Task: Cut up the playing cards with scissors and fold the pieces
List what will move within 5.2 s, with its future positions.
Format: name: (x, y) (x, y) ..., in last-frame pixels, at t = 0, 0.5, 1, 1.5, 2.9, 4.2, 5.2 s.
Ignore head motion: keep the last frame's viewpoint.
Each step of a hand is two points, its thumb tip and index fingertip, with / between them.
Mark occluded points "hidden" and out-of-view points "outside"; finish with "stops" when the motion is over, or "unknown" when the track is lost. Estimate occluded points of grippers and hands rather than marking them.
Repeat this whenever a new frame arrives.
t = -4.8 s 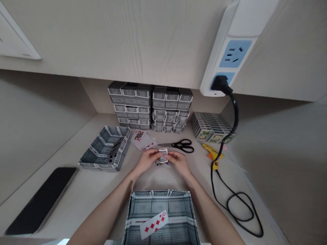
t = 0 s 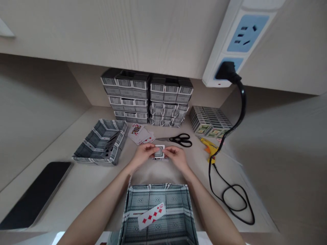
left hand: (160, 148)/(158, 150) (161, 154)/(156, 153) (159, 152)/(159, 151) (160, 151)/(159, 151) (159, 146)/(158, 155) (160, 150)/(158, 159) (162, 152)/(159, 161)

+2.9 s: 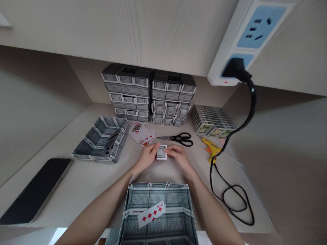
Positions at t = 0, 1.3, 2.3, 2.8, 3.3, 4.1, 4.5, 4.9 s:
red diamond face card: (162, 152) (163, 152) (165, 149) (165, 148) (164, 147) (163, 146) (163, 150) (163, 150)
left hand: (160, 145)/(159, 153) (161, 149)/(158, 158) (163, 150)/(160, 160) (164, 151)/(160, 159) (164, 151)/(162, 159) (163, 150)/(161, 155) (161, 147)/(159, 151) (161, 148)/(158, 154)
right hand: (166, 150)/(166, 152) (166, 150)/(167, 152) (169, 147)/(170, 149) (169, 147)/(169, 149) (169, 147)/(168, 149) (165, 149)/(162, 149) (167, 150)/(164, 143) (167, 146)/(166, 151)

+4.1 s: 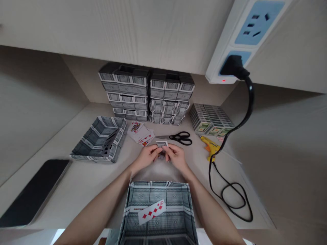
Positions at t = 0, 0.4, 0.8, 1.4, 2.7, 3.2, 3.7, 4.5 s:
red diamond face card: (162, 145) (163, 149) (162, 149) (161, 151) (158, 156) (161, 156) (163, 154) (164, 152)
left hand: (162, 149)/(160, 155) (160, 146)/(158, 151) (161, 148)/(157, 153) (161, 148)/(159, 152) (160, 147)/(155, 152) (161, 146)/(157, 154) (163, 151)/(160, 159) (163, 150)/(156, 160)
right hand: (164, 148)/(161, 148) (166, 149)/(163, 143) (166, 145)/(165, 150) (164, 149)/(164, 151) (162, 151)/(163, 157) (164, 149)/(165, 155) (166, 149)/(167, 152) (167, 147)/(168, 152)

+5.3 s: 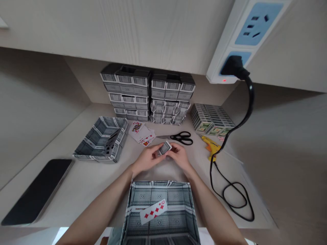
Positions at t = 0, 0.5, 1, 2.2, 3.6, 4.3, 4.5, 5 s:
red diamond face card: (165, 148) (164, 146) (167, 150) (154, 139) (150, 134) stops
black-handled scissors: (177, 137) (177, 137) (177, 137) (174, 139) (165, 151) (162, 151) stops
left hand: (165, 157)/(165, 144) (157, 144)/(160, 148) (164, 153)/(163, 159) (154, 139)/(152, 139) (146, 135)/(148, 133) stops
right hand: (164, 153)/(166, 150) (167, 147)/(166, 148) (169, 149)/(166, 148) (180, 145)/(181, 142) (169, 156)/(162, 156) (167, 156)/(160, 158) stops

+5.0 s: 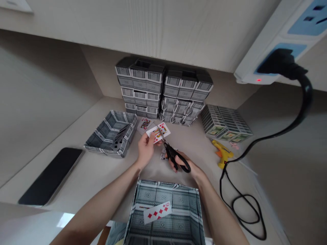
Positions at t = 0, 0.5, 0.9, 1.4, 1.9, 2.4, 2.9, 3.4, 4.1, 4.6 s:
red diamond face card: (158, 133) (158, 133) (158, 132) (157, 132) (158, 132) (158, 132) (155, 135) (160, 136) (172, 144) (169, 146)
black-handled scissors: (172, 152) (172, 152) (171, 151) (170, 151) (171, 151) (172, 151) (172, 152) (181, 140) stops
left hand: (155, 134)/(157, 132) (155, 134)/(157, 133) (155, 133)/(157, 133) (155, 133)/(157, 133) (155, 134)/(157, 134) (155, 134)/(157, 135) (156, 134)/(158, 135) (158, 136)/(160, 140) (171, 149)/(171, 149) (171, 153)/(171, 143)
right hand: (177, 158)/(168, 158) (174, 158)/(168, 157) (172, 158)/(167, 157) (171, 158)/(166, 157) (170, 159)/(166, 156) (170, 160)/(168, 157) (170, 158)/(168, 155) (183, 148)/(184, 140) (172, 151)/(174, 139) (169, 154)/(169, 146)

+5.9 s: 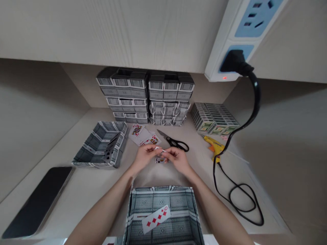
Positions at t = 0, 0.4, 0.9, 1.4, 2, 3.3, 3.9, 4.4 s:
right hand: (163, 153)/(163, 155) (163, 153)/(163, 155) (163, 153)/(163, 154) (163, 153)/(163, 154) (163, 157)/(163, 165) (163, 155)/(168, 165) (163, 154)/(160, 157) (164, 152)/(158, 157)

